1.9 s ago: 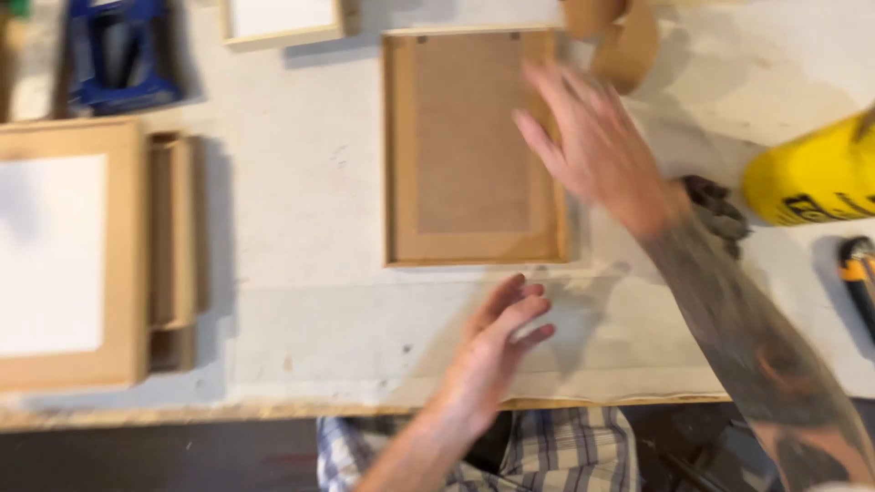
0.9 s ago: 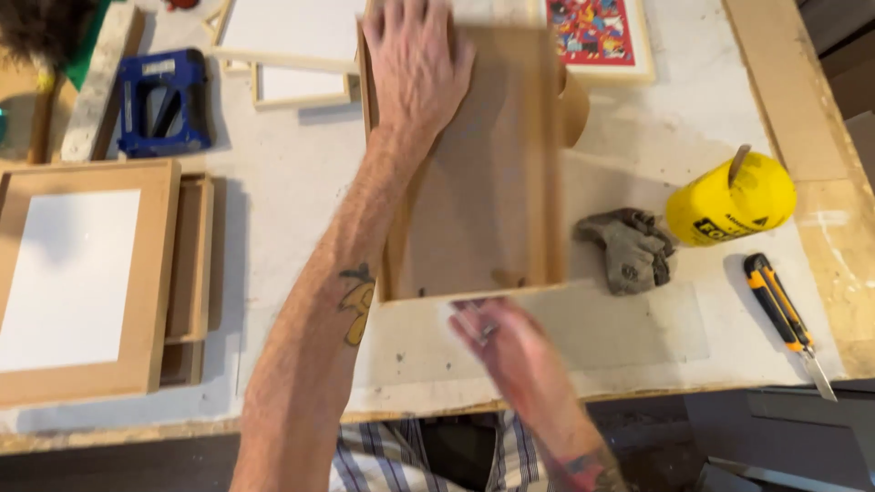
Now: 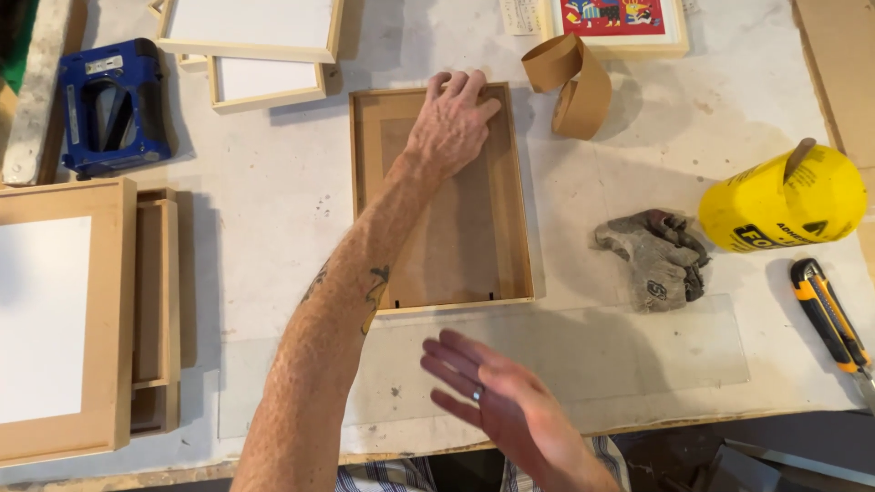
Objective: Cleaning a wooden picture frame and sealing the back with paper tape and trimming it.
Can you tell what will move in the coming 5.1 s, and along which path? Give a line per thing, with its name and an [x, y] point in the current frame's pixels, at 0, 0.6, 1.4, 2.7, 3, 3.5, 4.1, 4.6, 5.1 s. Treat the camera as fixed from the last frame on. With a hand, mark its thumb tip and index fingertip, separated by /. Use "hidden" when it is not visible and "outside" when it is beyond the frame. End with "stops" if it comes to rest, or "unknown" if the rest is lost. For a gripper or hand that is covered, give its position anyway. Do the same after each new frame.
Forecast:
roll of brown paper tape: [552, 63] [552, 63] [552, 63] [554, 276] [585, 261] [608, 251] [604, 258] [627, 260] [643, 258]
left hand: [481, 120]/[490, 107] [355, 151]/[357, 126] [584, 94]/[557, 74] [448, 326]/[372, 242] [304, 291]/[321, 268] [372, 284]/[358, 280] [372, 290]/[352, 302] [367, 320]/[358, 300] [365, 317]/[355, 303]
right hand: [480, 365]/[441, 334] [500, 328]/[485, 303] [707, 399]/[696, 374] [545, 347]/[570, 281] [575, 314]/[583, 263] [596, 291]/[597, 239] [572, 306]/[571, 241] [585, 305]/[598, 229] [595, 296]/[604, 233]

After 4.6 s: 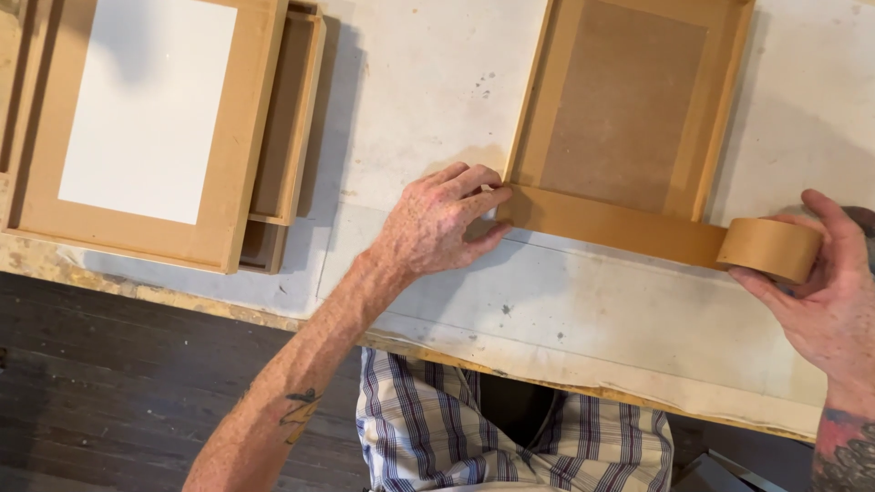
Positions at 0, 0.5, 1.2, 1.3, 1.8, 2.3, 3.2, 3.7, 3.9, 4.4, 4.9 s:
roll of brown paper tape: [770, 249] [781, 250] [773, 252] [773, 253] [764, 251] [748, 249] [740, 245] [740, 236] [735, 234] [733, 231] [773, 187]
left hand: [510, 220]/[508, 195] [504, 217]/[501, 198] [503, 217]/[496, 197] [500, 210]/[495, 199] [508, 209]/[512, 195] [511, 208]/[514, 195] [508, 193]/[508, 185] [721, 220]/[738, 190] [706, 222]/[684, 205] [706, 326]/[651, 290] [732, 383]/[725, 375]
right hand: [738, 279]/[803, 200] [745, 273]/[798, 208] [736, 280]/[791, 207] [738, 282]/[792, 208] [745, 281]/[777, 220] [742, 282]/[756, 217] [737, 275]/[760, 212] [739, 272]/[772, 211] [755, 261]/[782, 209] [764, 243]/[791, 204] [822, 354]/[823, 314]

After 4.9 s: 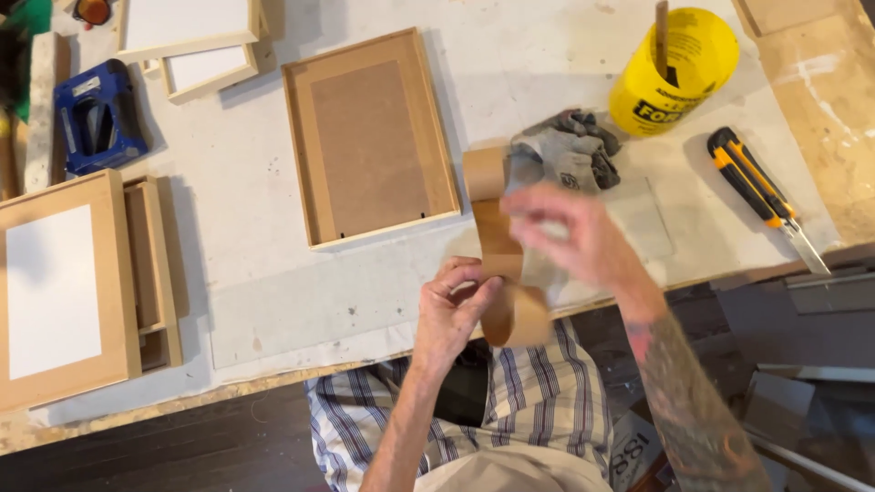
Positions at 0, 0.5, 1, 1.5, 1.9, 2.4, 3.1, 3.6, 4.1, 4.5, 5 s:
black and orange utility knife: [759, 191] [759, 191] [759, 191] [759, 191] [759, 191] [759, 191] [856, 165] [703, 162] [603, 161] [591, 160] [650, 147]
left hand: [502, 279]/[500, 275] [494, 210]/[492, 189] [491, 193]/[484, 180] [495, 206]/[498, 198] [498, 212]/[501, 211] [492, 219]/[497, 211] [470, 221]/[473, 208] [460, 206]/[460, 195] [500, 204]/[489, 187] [494, 201]/[479, 197] [500, 209]/[488, 203]
right hand: [514, 225]/[503, 199] [502, 206]/[502, 189] [509, 191]/[513, 178] [528, 205]/[533, 193] [507, 218]/[505, 207] [495, 220]/[501, 212] [803, 180]/[839, 161] [648, 168]/[660, 158] [567, 161]/[576, 165] [566, 151]/[569, 161] [634, 135]/[637, 137]

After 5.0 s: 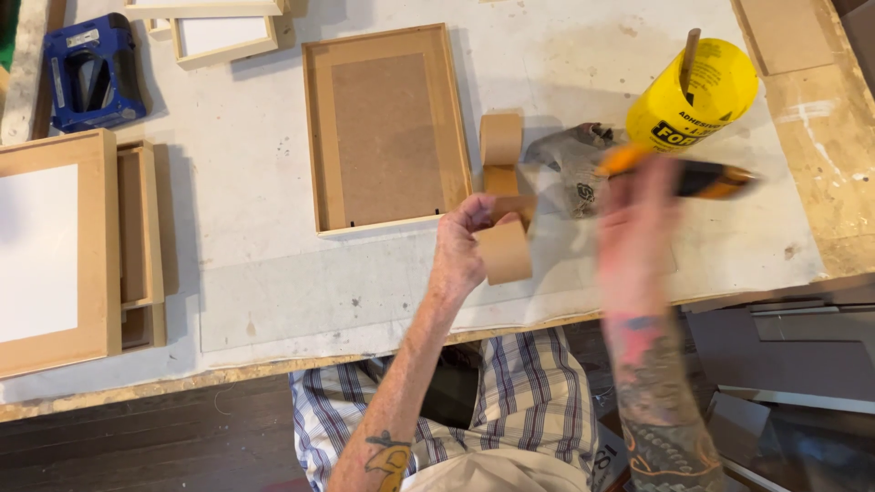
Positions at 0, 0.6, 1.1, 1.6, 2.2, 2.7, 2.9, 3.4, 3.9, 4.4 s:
roll of brown paper tape: [502, 138] [502, 138] [502, 138] [499, 105] [515, 97] stops
cut strip of brown paper tape: [509, 239] [499, 146] [432, 263] [384, 358] [396, 318] [435, 376] [483, 362] [490, 302] [516, 402] [419, 282]
black and orange utility knife: [673, 174] [753, 188] [743, 191] stops
left hand: [517, 218]/[505, 212] [466, 128]/[483, 92] [430, 210]/[448, 191] [380, 297]/[389, 284] [378, 280]/[354, 241] [388, 292]/[412, 280] [401, 288]/[415, 275] [406, 391]/[407, 385] [429, 317]/[441, 314] [321, 303]/[329, 285]
right hand: [660, 160]/[659, 162] [741, 171]/[754, 182] [584, 154]/[589, 127] [510, 106]/[508, 78] [425, 263]/[419, 238] [417, 310]/[411, 293] [452, 341]/[456, 320] [538, 265]/[535, 248] [470, 355]/[472, 333] [486, 289]/[482, 251]

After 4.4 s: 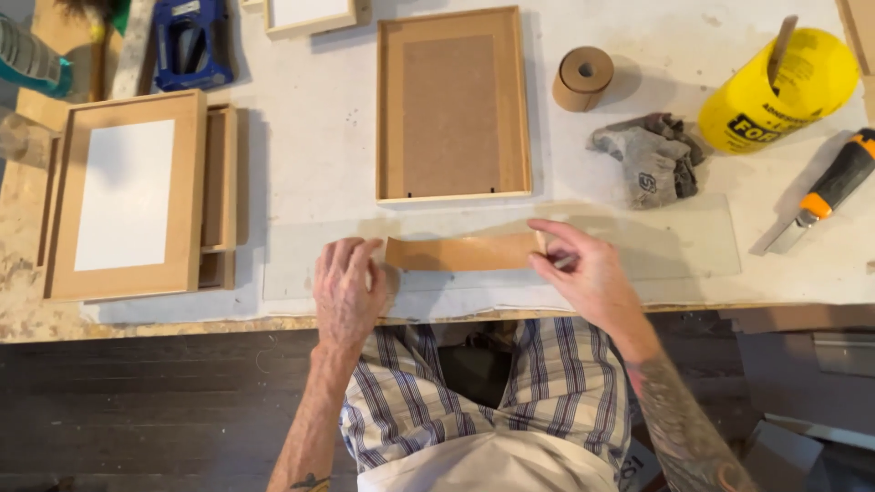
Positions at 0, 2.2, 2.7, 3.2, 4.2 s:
cut strip of brown paper tape: [462, 253] [448, 255] [458, 248] [484, 246] [452, 250]
black foam brush with wooden handle: [779, 55] [747, 167] [450, 239] [424, 244] [485, 245]
left hand: [367, 263]/[377, 247] [567, 222]/[570, 207] [398, 263]/[403, 255] stops
right hand: [528, 265]/[529, 228] [781, 193]/[738, 183] [464, 236]/[454, 236] [435, 238]/[430, 239] [497, 249]/[494, 242]

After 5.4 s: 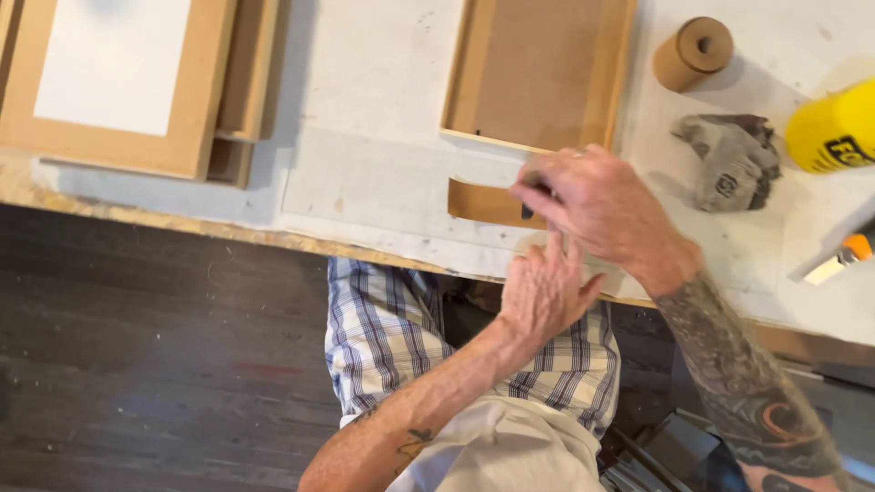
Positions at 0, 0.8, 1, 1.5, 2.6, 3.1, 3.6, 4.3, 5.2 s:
cut strip of brown paper tape: [511, 206] [479, 215] [480, 214] [543, 216] [561, 211] [524, 132] stops
black foam brush with wooden handle: [533, 191] [421, 182] [449, 165] outside outside hidden hidden hidden hidden
left hand: [603, 276]/[564, 249] [592, 277]/[557, 291] [586, 287]/[566, 257] [584, 261]/[582, 221] [485, 225]/[485, 171] [450, 121]/[441, 67] [451, 117]/[452, 77] [454, 119]/[455, 76] [456, 119]/[458, 75]
right hand: [518, 195]/[538, 195] [430, 191]/[456, 189] [460, 172]/[457, 165] outside [626, 223]/[634, 207] [595, 154]/[602, 153] [591, 158]/[596, 154] [593, 160]/[603, 153] [612, 156]/[629, 137]

